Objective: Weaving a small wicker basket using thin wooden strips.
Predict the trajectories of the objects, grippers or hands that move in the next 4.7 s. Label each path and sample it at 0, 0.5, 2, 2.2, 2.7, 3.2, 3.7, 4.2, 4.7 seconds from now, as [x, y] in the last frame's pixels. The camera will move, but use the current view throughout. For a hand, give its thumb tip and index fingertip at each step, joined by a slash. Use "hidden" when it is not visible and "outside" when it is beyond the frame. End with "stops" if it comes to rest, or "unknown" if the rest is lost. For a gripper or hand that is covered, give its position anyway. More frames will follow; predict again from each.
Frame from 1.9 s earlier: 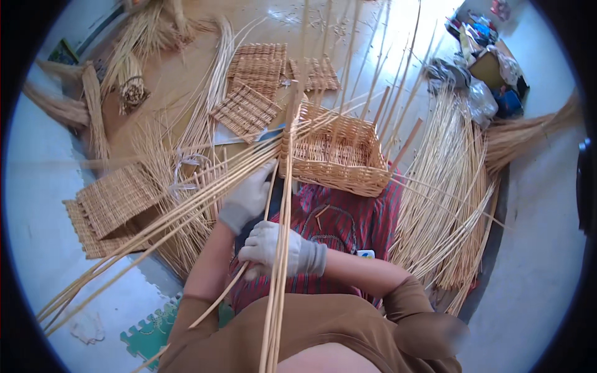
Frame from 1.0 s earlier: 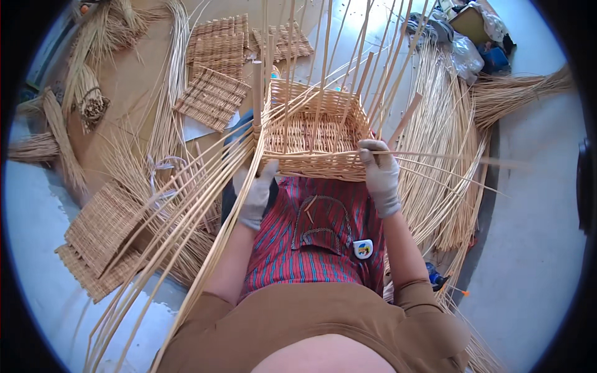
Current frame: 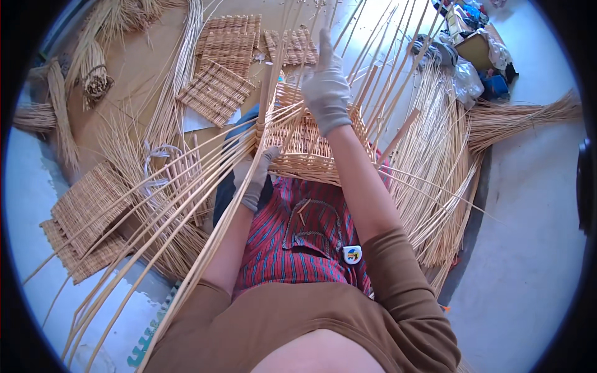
thin wicker strip: [431, 180] [429, 163] hidden hidden hidden hidden hidden hidden hidden
wicker stake strip: hidden hidden [403, 143] [424, 156] [311, 192] [412, 49] hidden hidden hidden
left hand: [275, 149]/[260, 133] [294, 162]/[296, 149] [354, 151]/[344, 143] [372, 173]/[382, 140] [370, 168]/[369, 144] [387, 118]/[377, 102] [272, 161]/[264, 161] [256, 181]/[250, 171] [266, 167]/[267, 153]
right hand: [309, 71]/[333, 38] [371, 165]/[376, 160] [435, 128]/[445, 118] [419, 160]/[426, 151] [363, 170]/[373, 145] [356, 147]/[367, 148] [372, 144]/[383, 141] [248, 249]/[229, 245] [356, 147]/[354, 144]

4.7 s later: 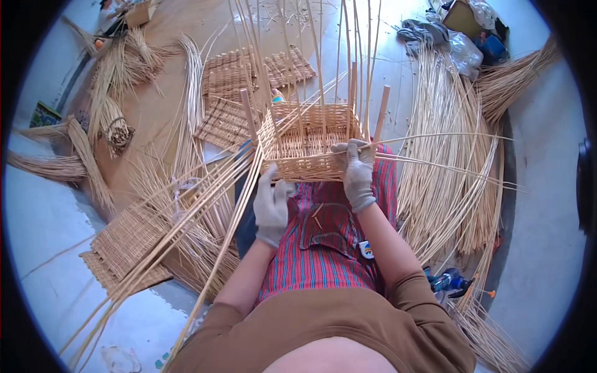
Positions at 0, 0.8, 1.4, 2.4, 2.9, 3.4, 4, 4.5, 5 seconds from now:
left hand: [270, 176]/[271, 165] [301, 148]/[293, 136] [336, 148]/[330, 151] [213, 173]/[221, 157] [285, 162]/[269, 147] [282, 155]/[261, 143] [277, 156]/[261, 141] [312, 151]/[306, 149] [320, 140]/[310, 141]
right hand: [351, 142]/[349, 140] [365, 155]/[363, 153] [382, 154]/[388, 143] [347, 157]/[350, 163] [353, 148]/[352, 141] [280, 100]/[278, 77] [329, 122]/[339, 98] [356, 138]/[356, 136] [384, 143]/[380, 140]

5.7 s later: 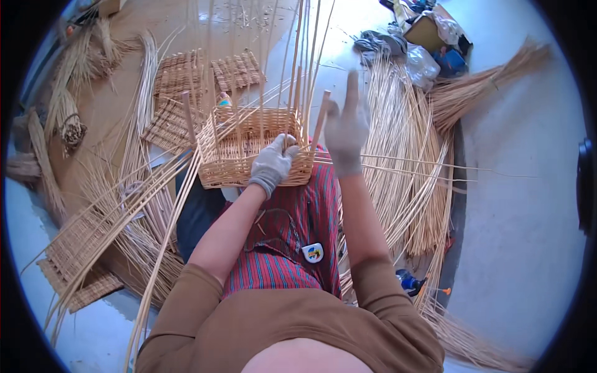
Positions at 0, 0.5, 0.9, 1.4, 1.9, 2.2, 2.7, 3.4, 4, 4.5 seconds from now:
partly woven wicker basket: [252, 146] [263, 148] [265, 149] [257, 147] stops
left hand: [295, 147]/[291, 140] [211, 185]/[198, 170] [210, 184]/[200, 160] [213, 188]/[204, 157] [238, 150]/[236, 149] [236, 145]/[236, 150] [241, 148]/[238, 152] [254, 137]/[247, 125] [281, 145]/[272, 155] [279, 142]/[266, 143]
right hand: [330, 100]/[352, 76] [211, 108]/[246, 111] [212, 105]/[221, 104] [272, 135]/[258, 134] [284, 139]/[286, 136] [250, 94]/[261, 61] [257, 90]/[281, 63] [341, 157]/[339, 157] [319, 157]/[323, 144] [277, 135]/[287, 137]

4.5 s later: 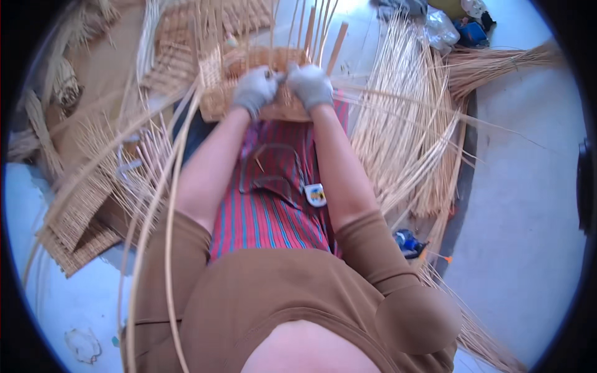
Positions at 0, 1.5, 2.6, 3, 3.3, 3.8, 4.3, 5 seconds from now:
wicker stake strip: hidden hidden hidden hidden hidden [408, 62] [244, 119] hidden
left hand: [286, 77]/[272, 78] [226, 97]/[209, 83] [251, 86]/[249, 84] [260, 84]/[254, 89] [294, 82]/[290, 78] [317, 90]/[309, 52] [311, 82]/[306, 62] [284, 90]/[278, 74]
right hand: [284, 68]/[294, 73] [301, 84]/[300, 79] [321, 91]/[323, 88] [332, 71]/[333, 62] [360, 91]/[366, 84] [385, 66]/[394, 55] [303, 73]/[303, 54] [323, 74]/[333, 75]

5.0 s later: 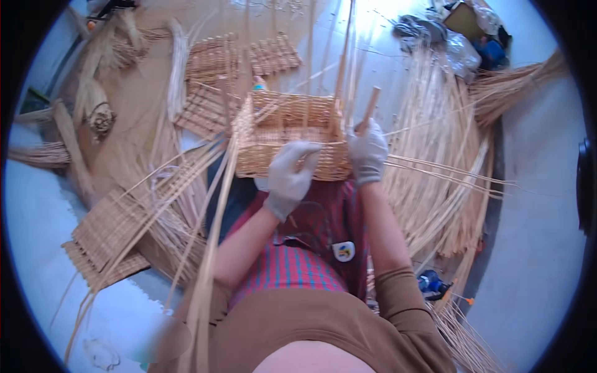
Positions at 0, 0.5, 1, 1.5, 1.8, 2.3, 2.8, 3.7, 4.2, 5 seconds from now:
partly woven wicker basket: [291, 135] [292, 139] [292, 139] [289, 136] [288, 137] [289, 138] [289, 139] [281, 138] [274, 129] [276, 136]
left hand: [312, 152]/[305, 135] [226, 170]/[230, 167] [204, 180]/[218, 178] [272, 136]/[274, 134] [277, 139]/[274, 136] [305, 133]/[300, 133] [316, 137]/[309, 144] [206, 177]/[217, 181] [263, 142]/[245, 129] [243, 143]/[227, 130]
right hand: [351, 128]/[360, 129] [237, 220]/[224, 205] [263, 148]/[261, 133] [289, 90]/[291, 81] [333, 142]/[338, 133] [362, 134]/[367, 129] [344, 160]/[355, 143] [305, 152]/[302, 165] [317, 129]/[316, 123] [346, 137]/[346, 132]

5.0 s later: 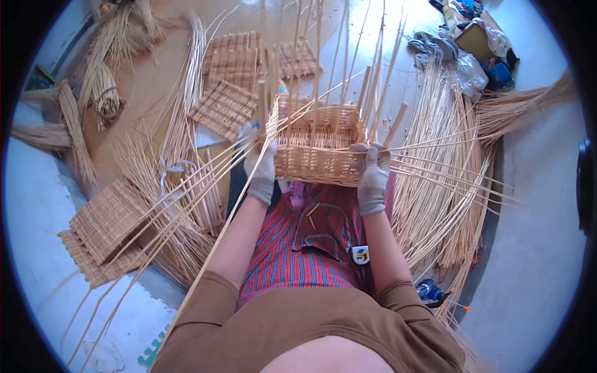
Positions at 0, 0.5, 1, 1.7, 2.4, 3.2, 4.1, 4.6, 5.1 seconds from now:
partly woven wicker basket: [317, 142] [322, 141] [322, 143] [329, 147] [328, 146] [328, 143] [318, 143] stops
left hand: [271, 144]/[255, 129] [318, 139]/[313, 145] [344, 162]/[363, 141] [265, 169]/[257, 139] [263, 168]/[257, 145] [303, 136]/[298, 135] [326, 160]/[349, 140] [330, 159]/[345, 140] [335, 132]/[326, 137]
right hand: [373, 149]/[372, 144] [349, 102]/[358, 85] [399, 106]/[419, 84] [280, 91]/[309, 100] [299, 120]/[297, 117] [350, 109]/[358, 93] [390, 157]/[395, 136] [394, 150]/[397, 138] [352, 131]/[353, 134]

